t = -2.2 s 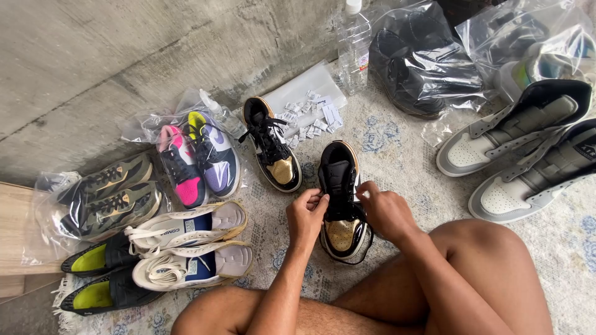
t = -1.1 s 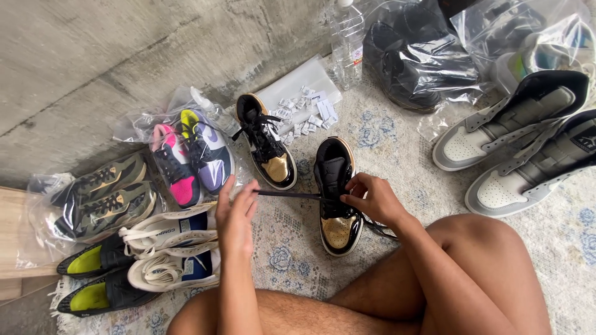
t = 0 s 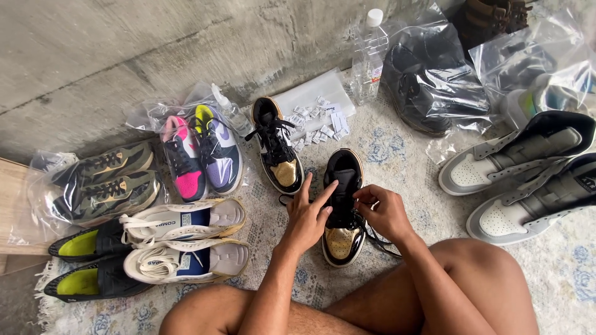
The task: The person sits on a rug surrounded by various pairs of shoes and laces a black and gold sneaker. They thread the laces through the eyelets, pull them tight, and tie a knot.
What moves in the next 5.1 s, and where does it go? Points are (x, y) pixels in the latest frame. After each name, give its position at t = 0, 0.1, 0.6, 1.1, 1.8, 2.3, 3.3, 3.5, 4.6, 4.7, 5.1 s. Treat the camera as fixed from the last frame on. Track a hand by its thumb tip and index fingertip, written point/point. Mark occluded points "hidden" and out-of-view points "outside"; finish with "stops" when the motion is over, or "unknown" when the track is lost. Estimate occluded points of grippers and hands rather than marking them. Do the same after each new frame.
left hand: (328, 207)/(337, 180) (327, 205)/(335, 180) (324, 203)/(333, 180) (327, 210)/(325, 203) (325, 212)/(320, 213) (323, 209)/(318, 212) (323, 208)/(318, 210) (325, 207)/(322, 209) stops
right hand: (357, 208)/(354, 199) (358, 208)/(355, 198) (370, 212)/(367, 201) (353, 214)/(354, 211) (354, 212)/(355, 209) (371, 214)/(374, 212) (346, 208)/(361, 200) (345, 205)/(349, 202) (351, 216)/(353, 215) (353, 216)/(354, 216) (369, 214)/(373, 217)

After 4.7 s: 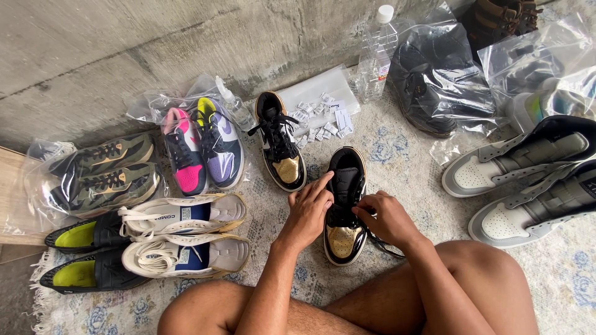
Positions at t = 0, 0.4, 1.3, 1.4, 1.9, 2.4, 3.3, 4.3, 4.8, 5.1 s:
black and gold sneaker: (346, 206) (346, 206) (348, 205) (348, 205) (347, 204) (355, 205) (361, 227) (323, 218) (324, 220) (337, 223)
black shoelace: (351, 214) (359, 213) (360, 211) (356, 212) (353, 250) stops
left hand: (328, 201)/(332, 204) (326, 200)/(330, 202) (316, 206)/(321, 209) (317, 199)/(320, 200) (338, 193)/(329, 189) (330, 195)/(332, 189) (372, 201)/(316, 163) (346, 213)/(297, 181) (345, 215)/(312, 188) (350, 227)/(323, 167)
right hand: (359, 214)/(360, 214) (375, 213)/(379, 215) (374, 210)/(376, 216) (374, 226)/(369, 237) (344, 190)/(370, 171) (350, 193)/(377, 158) (389, 211)/(373, 192) (350, 222)/(351, 210) (375, 250)/(363, 239) (362, 217)/(355, 194)

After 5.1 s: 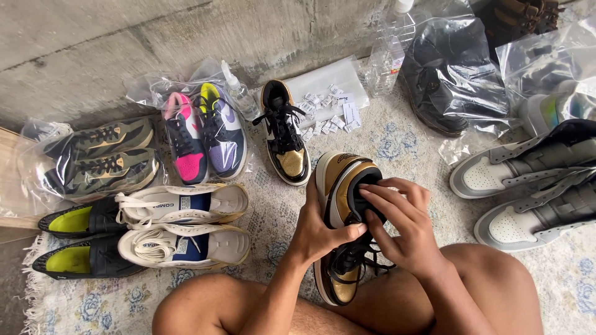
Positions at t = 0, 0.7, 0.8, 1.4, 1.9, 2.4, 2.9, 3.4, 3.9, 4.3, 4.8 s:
black and gold sneaker: (345, 223) (360, 236) (360, 237) (361, 230) (355, 255) (361, 255) (347, 194) (339, 212) (338, 209) stops
left hand: (358, 228)/(330, 162) (346, 223)/(342, 167) (347, 222)/(342, 168) (364, 238)/(356, 228) (356, 221)/(348, 224) (363, 253)/(355, 244) (337, 240)/(334, 232) (330, 264)/(325, 264) (324, 258)/(328, 259) (327, 257)/(323, 265) (330, 258)/(324, 261)
right hand: (370, 217)/(363, 193) (378, 226)/(380, 231) (378, 227)/(378, 229) (370, 235)/(363, 225) (370, 246)/(363, 209) (383, 258)/(378, 243) (366, 236)/(359, 228) (369, 265)/(361, 257) (369, 263)/(361, 249) (370, 258)/(360, 251) (371, 258)/(360, 250)

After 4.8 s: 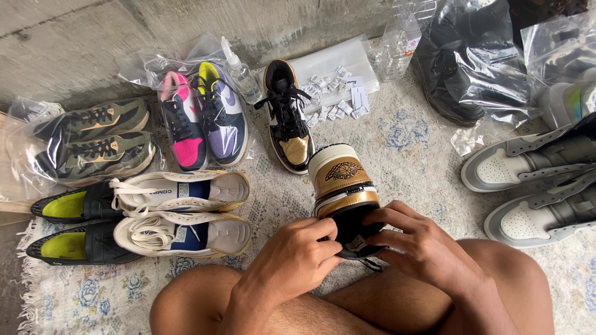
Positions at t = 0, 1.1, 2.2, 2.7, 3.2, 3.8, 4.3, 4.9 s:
black and gold sneaker: (346, 200) (384, 171) (368, 180) (353, 172) (350, 172) (341, 176) (332, 184) (334, 183)
left hand: (337, 254)/(330, 258) (358, 216)/(366, 207) (341, 212)/(339, 140) (336, 206)/(322, 131) (346, 186)/(320, 134) (344, 182)/(298, 138) (361, 183)/(291, 143) (363, 187)/(294, 144)
right hand: (380, 255)/(369, 246) (398, 227)/(397, 218) (402, 203)/(409, 175) (367, 199)/(383, 151) (349, 200)/(382, 153) (347, 202)/(362, 154) (368, 185)/(366, 170) (376, 176)/(367, 168)

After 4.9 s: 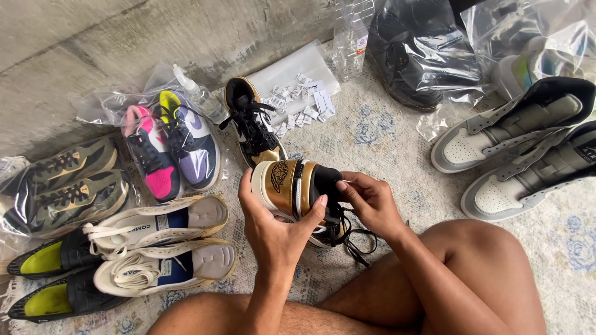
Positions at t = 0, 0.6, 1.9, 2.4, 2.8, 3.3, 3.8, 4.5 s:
black and gold sneaker: (300, 197) (303, 198) (353, 176) (336, 201) (329, 217) (334, 217) (335, 215) (328, 199)
left hand: (325, 198)/(253, 166) (314, 200)/(244, 165) (319, 188)/(321, 178) (306, 185)/(311, 185) (305, 193)/(310, 197) (313, 198)/(317, 195) (306, 201)/(314, 194) (308, 195)/(303, 206)
right hand: (341, 183)/(332, 177) (342, 191)/(337, 179) (353, 169)/(407, 127) (348, 179)/(372, 135) (349, 242)/(339, 185) (345, 235)/(339, 187) (345, 232)/(343, 185) (347, 210)/(371, 134)

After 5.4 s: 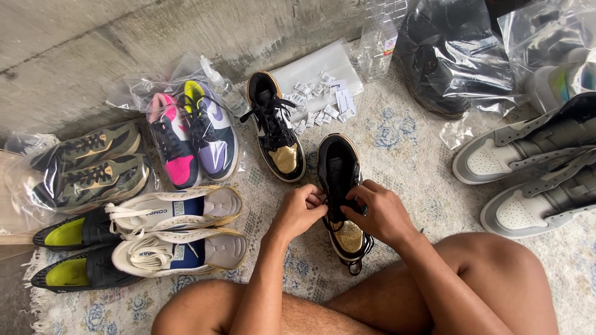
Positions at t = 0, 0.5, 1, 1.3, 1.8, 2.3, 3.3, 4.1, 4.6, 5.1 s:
black shoelace: (340, 210) (330, 205) (323, 206) (322, 205) (317, 210) (313, 207) (320, 207) (333, 208) (322, 212) (331, 209)
left hand: (326, 209)/(320, 196) (310, 186)/(307, 176) (311, 190)/(308, 179) (312, 195)/(312, 183) (317, 199)/(318, 202) (317, 200)/(317, 203) (326, 194)/(314, 187) (324, 193)/(328, 179) (329, 205)/(330, 177) (320, 199)/(328, 180)
right hand: (346, 211)/(350, 201) (352, 202)/(351, 195) (381, 187)/(376, 174) (409, 183)/(404, 164) (338, 196)/(336, 192) (331, 202)/(325, 200) (347, 201)/(348, 199) (379, 205)/(379, 202) (339, 201)/(337, 196) (355, 197)/(353, 195)

